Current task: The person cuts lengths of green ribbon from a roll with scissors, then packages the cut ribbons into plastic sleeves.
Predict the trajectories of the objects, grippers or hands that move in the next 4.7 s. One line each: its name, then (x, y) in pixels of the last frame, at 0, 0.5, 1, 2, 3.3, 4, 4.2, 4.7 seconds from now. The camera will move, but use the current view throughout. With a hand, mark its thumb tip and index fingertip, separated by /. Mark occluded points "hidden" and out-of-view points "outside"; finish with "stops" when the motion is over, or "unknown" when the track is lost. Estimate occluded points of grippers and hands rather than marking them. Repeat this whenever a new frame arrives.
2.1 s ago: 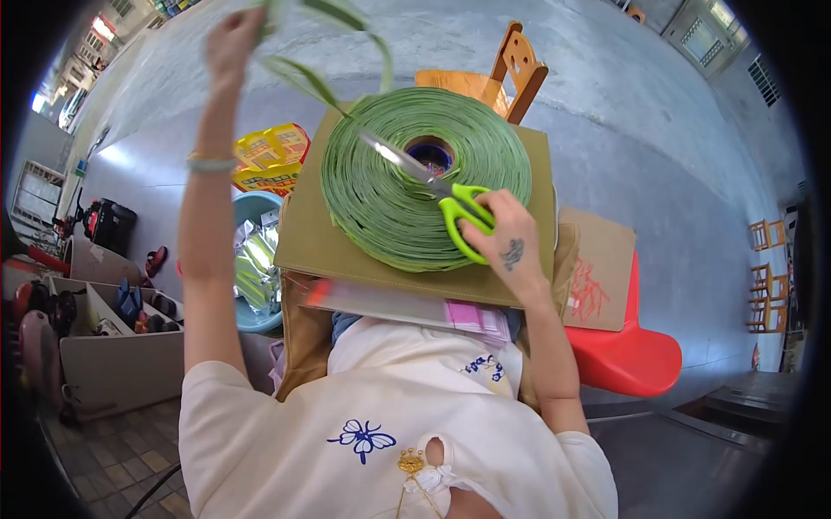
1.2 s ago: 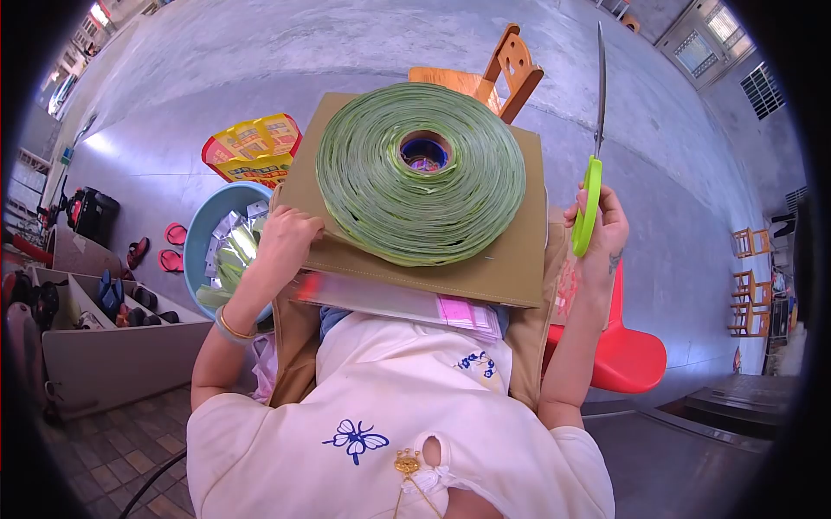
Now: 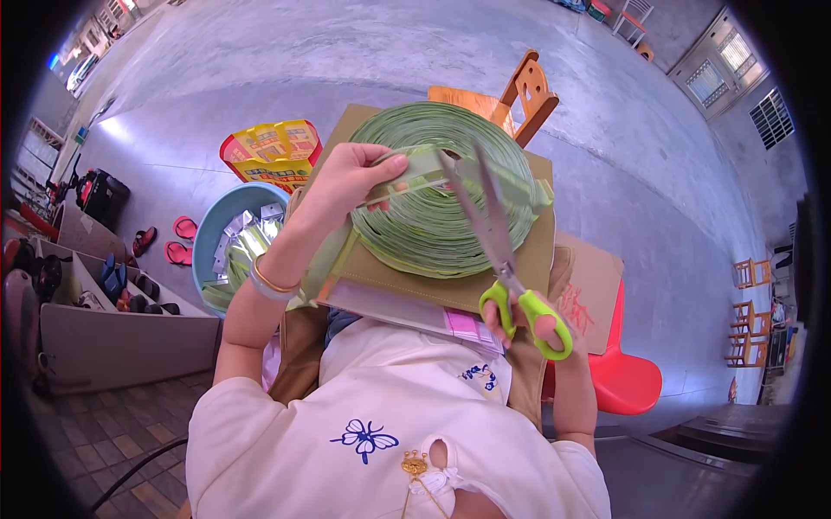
green-handled scissors: (508, 279) (482, 276) (476, 271) (451, 189) stops
length of green ribbon: (340, 236) (363, 267) (369, 279) (392, 184) (424, 109) (440, 91) (446, 134) (487, 139)
left hand: (407, 158)/(408, 173) (411, 211)/(414, 216) (418, 220)/(420, 223) (469, 134)/(463, 142) (359, 88)/(402, 98) (451, 102)/outside (550, 68)/(536, 7) (419, 175)/(427, 181)
right hand: (544, 310)/(493, 317) (512, 306)/(469, 319) (500, 302)/(466, 316) (488, 189)/(486, 169) (485, 43)/(441, 34) (531, 79)/(508, 69) (526, 71)/(469, 56) (555, 86)/(539, 74)

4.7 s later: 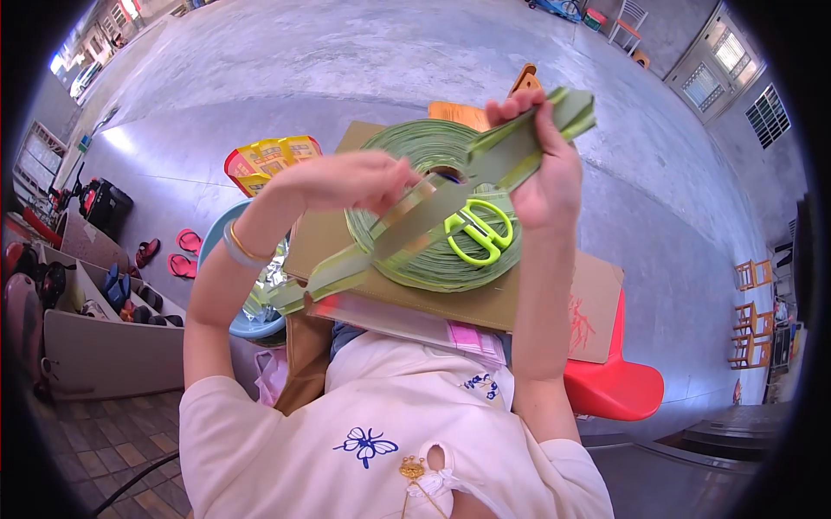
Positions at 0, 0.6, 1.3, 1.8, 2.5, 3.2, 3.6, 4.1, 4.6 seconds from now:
length of green ribbon: (487, 158) (467, 156) (516, 164) (525, 181) (456, 237) (456, 265) (445, 268) (422, 231) (436, 256)
left hand: (422, 194)/(430, 199) (426, 177)/(421, 156) (438, 224)/(443, 227) (351, 233)/(364, 222) (460, 190)/(466, 174) (435, 225)/(462, 193) (425, 224)/(446, 210) (432, 204)/(440, 176) (430, 183)/(477, 143)
right hand: (551, 105)/(535, 94) (540, 121)/(512, 110) (568, 121)/(555, 111) (577, 139)/(564, 129) (439, 238)/(421, 214) (448, 228)/(408, 258) (417, 268)/(401, 272) (430, 242)/(449, 183) (434, 262)/(411, 259)

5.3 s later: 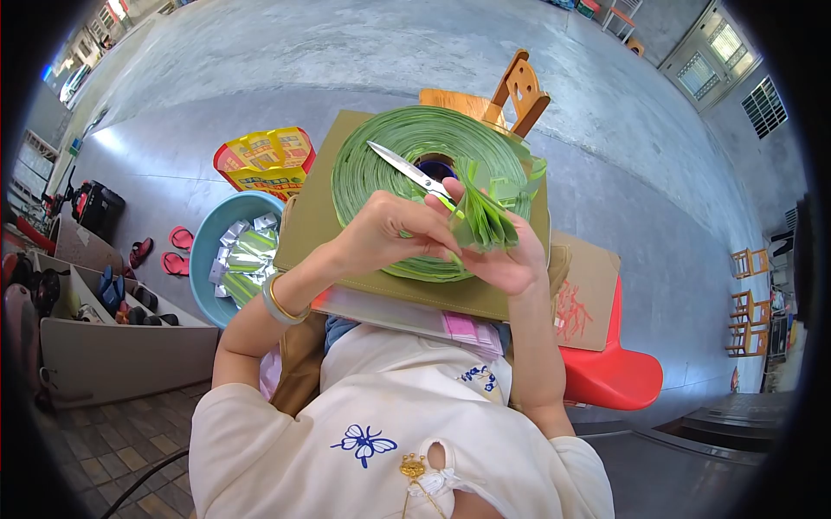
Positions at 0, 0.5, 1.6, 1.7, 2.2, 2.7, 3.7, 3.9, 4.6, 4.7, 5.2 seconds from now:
length of green ribbon: (483, 217) (495, 189) (439, 230) (438, 235) (462, 204) (507, 199) (481, 159) (428, 228) (430, 216) (430, 211) (418, 199)
clear plastic sleeve with white header: hidden hidden hidden hidden hidden hidden (438, 139) (377, 150) (411, 168) (412, 164) (400, 173)
left hand: (441, 244)/(453, 241) (448, 234)/(438, 217) (421, 201)/(429, 170) (421, 198)/(427, 180) (393, 243)/(392, 226) (364, 324)/(358, 323) (390, 184)/(404, 153) (382, 172)/(382, 141) (402, 226)/(438, 212) (397, 217)/(433, 202) (405, 223)/(435, 207)
right hand: (488, 189)/(445, 185) (494, 177)/(472, 172) (442, 239)/(427, 235) (439, 245)/(423, 243) (462, 211)/(449, 233) (510, 196)/(485, 214) (481, 162)/(463, 161) (429, 236)/(420, 261) (433, 220)/(421, 237) (428, 209)/(417, 219) (438, 217)/(416, 236)

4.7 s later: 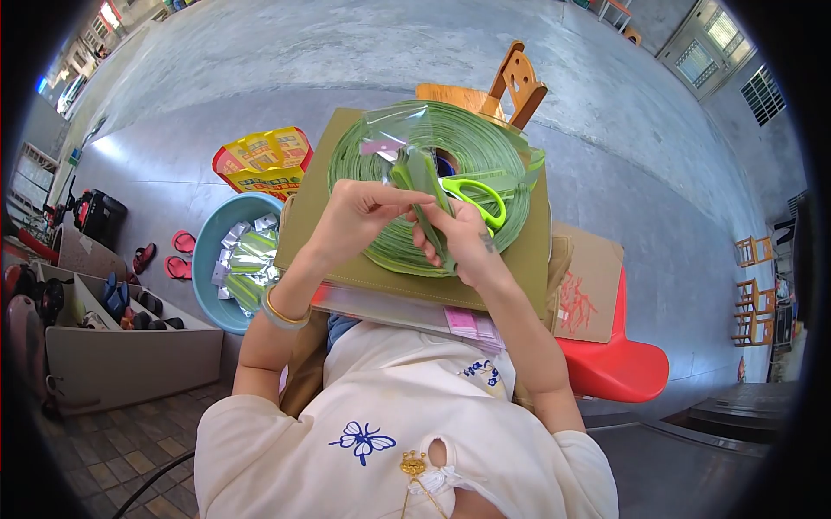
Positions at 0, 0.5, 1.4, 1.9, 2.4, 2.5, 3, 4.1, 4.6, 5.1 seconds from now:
length of green ribbon: (426, 205) (413, 194) (397, 184) (394, 188) (377, 168) (376, 165) (394, 171) (402, 187) (405, 211) (404, 214)
clear plastic sleeve with white header: (405, 158) (394, 168) (388, 170) (384, 170) (377, 168) (379, 168) (395, 172) (403, 197) (405, 217) (404, 218)
left hand: (393, 212)/(427, 197) (401, 219)/(430, 202) (415, 232)/(424, 191) (412, 229)/(396, 174) (410, 218)/(383, 170) (409, 222)/(384, 182) (410, 227)/(383, 185) (390, 257)/(409, 247) (401, 271)/(403, 257) (405, 276)/(412, 263)
right hand: (423, 204)/(413, 213) (434, 211)/(413, 231) (428, 234)/(420, 209) (427, 235)/(420, 212) (400, 235)/(406, 202) (423, 236)/(430, 227) (424, 247)/(430, 242) (601, 239)/(601, 239) (425, 266)/(424, 257) (426, 276)/(432, 269)

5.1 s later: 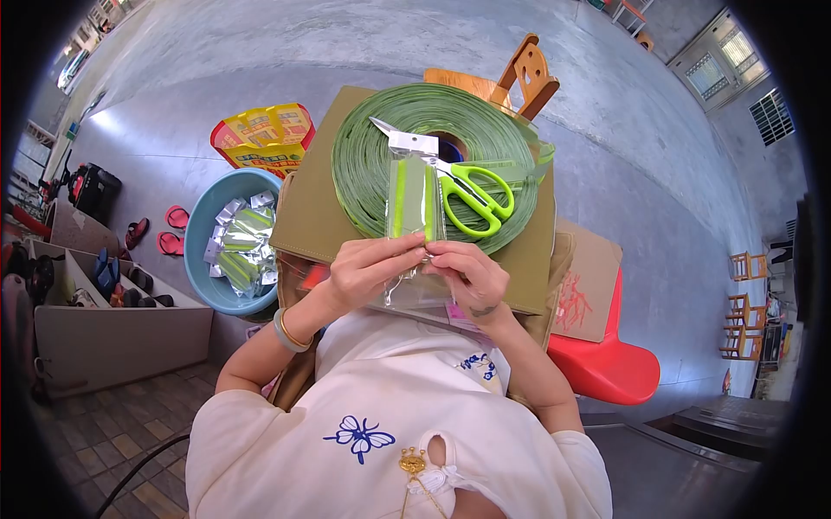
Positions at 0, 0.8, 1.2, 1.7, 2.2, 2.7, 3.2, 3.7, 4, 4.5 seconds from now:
length of green ribbon: (413, 199) (409, 204) (406, 209) (409, 206) (411, 204) (413, 216) (412, 219) (413, 220) (434, 208) (366, 173)
clear plastic sleeve with white header: (413, 202) (409, 199) (406, 202) (409, 195) (411, 195) (413, 209) (412, 211) (413, 212) (438, 193) (362, 157)
left hand: (410, 263)/(419, 250) (390, 258)/(385, 262) (391, 260)/(385, 265) (396, 263)/(389, 265) (395, 263)/(387, 268) (395, 266)/(388, 272) (395, 268)/(388, 275) (394, 272)/(387, 278) (392, 265)/(385, 269) (356, 225)/(367, 218)
right hand: (432, 264)/(439, 257) (427, 256)/(433, 262) (427, 254)/(434, 245) (443, 236)/(424, 247) (470, 237)/(440, 239) (429, 261)/(434, 273) (432, 260)/(441, 269) (462, 248)/(453, 243) (443, 245)/(467, 243) (452, 224)/(463, 223)

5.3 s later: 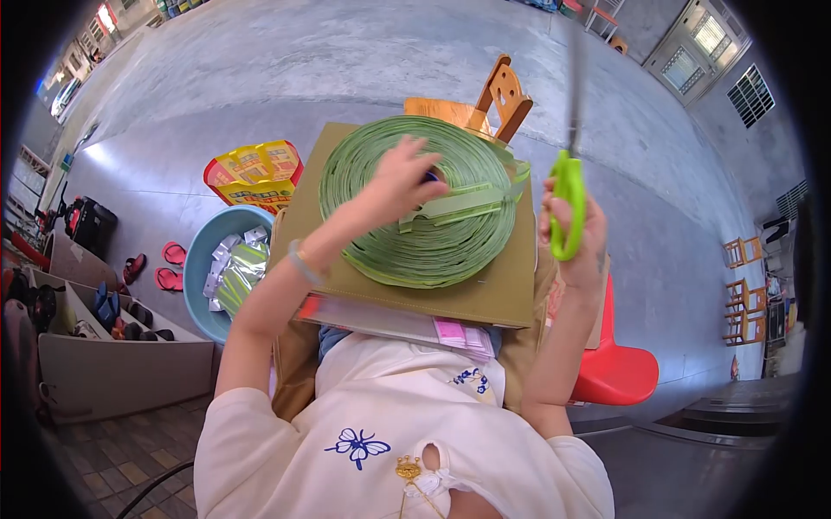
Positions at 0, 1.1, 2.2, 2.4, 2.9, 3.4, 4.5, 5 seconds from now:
green-handled scissors: (571, 156) (612, 166) (604, 178) (546, 245) (452, 267) (448, 267) (446, 197) (407, 198)
length of green ribbon: (457, 204) (297, 244) (289, 257) (271, 256) (287, 246) (286, 248) (237, 217) (352, 167)
left hand: (442, 190)/(437, 158) (298, 262)/(288, 224) (370, 318)/(367, 298) (410, 235)/(399, 239) (397, 198)/(394, 207) (395, 209)/(393, 217) (221, 168)/(223, 182) (408, 153)/(417, 51)
right hand: (554, 198)/(545, 185) (593, 211)/(577, 195) (576, 218)/(559, 219) (580, 282)/(514, 294) (477, 291)/(445, 311) (468, 288)/(445, 311) (453, 227)/(468, 213) (460, 154)/(431, 140)

